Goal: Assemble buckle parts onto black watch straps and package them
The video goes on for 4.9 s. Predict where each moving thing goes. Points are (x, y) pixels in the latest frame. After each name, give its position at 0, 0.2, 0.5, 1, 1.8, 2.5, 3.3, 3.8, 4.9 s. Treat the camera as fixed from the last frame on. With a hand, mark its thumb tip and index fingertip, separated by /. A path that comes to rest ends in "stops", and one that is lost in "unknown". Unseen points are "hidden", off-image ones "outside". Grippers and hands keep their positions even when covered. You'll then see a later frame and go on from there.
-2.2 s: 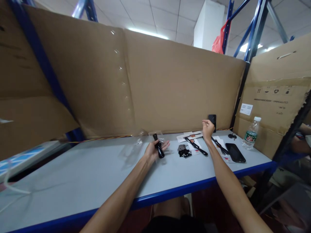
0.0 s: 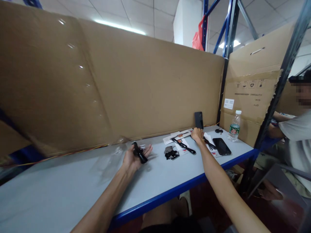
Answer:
black watch strap in clear blister: hidden (139, 153) (140, 153) (139, 153) (143, 149) (139, 151) (137, 149) (138, 149) (133, 142)
printed card with yellow back: (176, 137) (176, 137) (171, 139) (170, 140) (171, 139) (169, 137) (175, 133) (165, 172) (150, 166)
right hand: (193, 133)/(194, 132) (188, 136)/(188, 136) (183, 138)/(184, 137) (186, 135)/(185, 134) (177, 139)/(177, 135) (174, 141)/(180, 135) (181, 128)/(165, 134) (172, 188)/(169, 169) (160, 179)/(164, 179)

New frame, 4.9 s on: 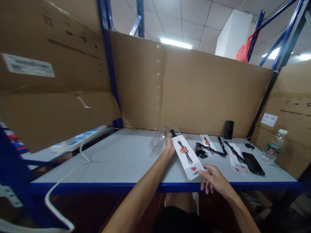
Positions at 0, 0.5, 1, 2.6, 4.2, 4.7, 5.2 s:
printed card with yellow back: (187, 157) (180, 146) (176, 139) (144, 140) (140, 142) stops
black watch strap: (211, 150) (211, 150) (211, 150) (211, 150) (207, 145) (205, 143) (206, 143)
empty clear plastic blister: hidden hidden hidden (159, 139) (177, 125) (173, 135) (174, 132)
left hand: (169, 135)/(180, 133) (169, 135)/(179, 133) (169, 134)/(178, 133) (144, 133)/(140, 133) (178, 131)/(178, 132) (173, 138)/(169, 132) (172, 137)/(170, 130)

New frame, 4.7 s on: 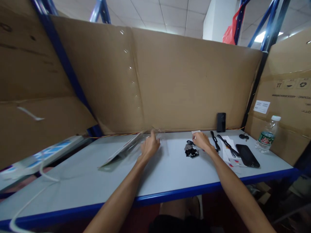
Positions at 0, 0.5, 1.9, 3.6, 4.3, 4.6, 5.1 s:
black watch strap: (191, 142) (192, 142) (168, 138) (174, 140) (178, 141) (178, 141) (181, 142)
left hand: (160, 140)/(156, 134) (158, 139)/(156, 131) (171, 137)/(178, 135) (179, 137)/(179, 139) (180, 139)/(181, 141) (180, 139)/(182, 140) (183, 140)/(183, 144)
right hand: (197, 140)/(193, 140) (199, 144)/(196, 143) (191, 150)/(188, 148) unknown

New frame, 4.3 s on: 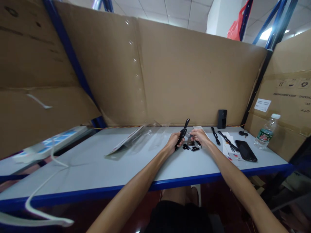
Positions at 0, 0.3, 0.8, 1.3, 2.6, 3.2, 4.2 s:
small buckle part: (190, 137) (190, 135) (186, 135) (186, 134) (186, 132) (179, 130) (184, 132)
right hand: (189, 134)/(191, 133) (191, 134)/(193, 130) (189, 136)/(190, 133) (188, 135)/(190, 136) (188, 133)/(189, 135) (205, 128)/(204, 129) (196, 134)/(196, 134)

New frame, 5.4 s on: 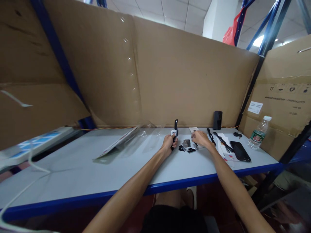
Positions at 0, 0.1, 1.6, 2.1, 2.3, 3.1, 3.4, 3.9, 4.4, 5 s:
black watch strap: (174, 134) (174, 134) (183, 144) (183, 145) (183, 144) (177, 134) (179, 134) (183, 137) (183, 142) (184, 143)
small buckle part: (173, 133) (174, 132) (187, 140) (186, 141) (184, 139) (176, 133) (180, 133) (184, 136) hidden hidden
left hand: (176, 134)/(175, 135) (176, 134)/(175, 135) (186, 142)/(185, 145) (186, 142)/(185, 145) (187, 141)/(185, 144) (179, 135)/(176, 136) (180, 135)/(178, 137) (183, 137)/(181, 139) (188, 140)/(186, 142) (188, 141)/(186, 143)
right hand: (193, 141)/(191, 139) (191, 142)/(189, 140) (189, 137)/(186, 136) (187, 140)/(183, 136) (187, 137)/(186, 130) (193, 139)/(191, 139) (194, 138)/(191, 137) (188, 131)/(188, 130) (187, 135)/(184, 134) (186, 136)/(184, 135)

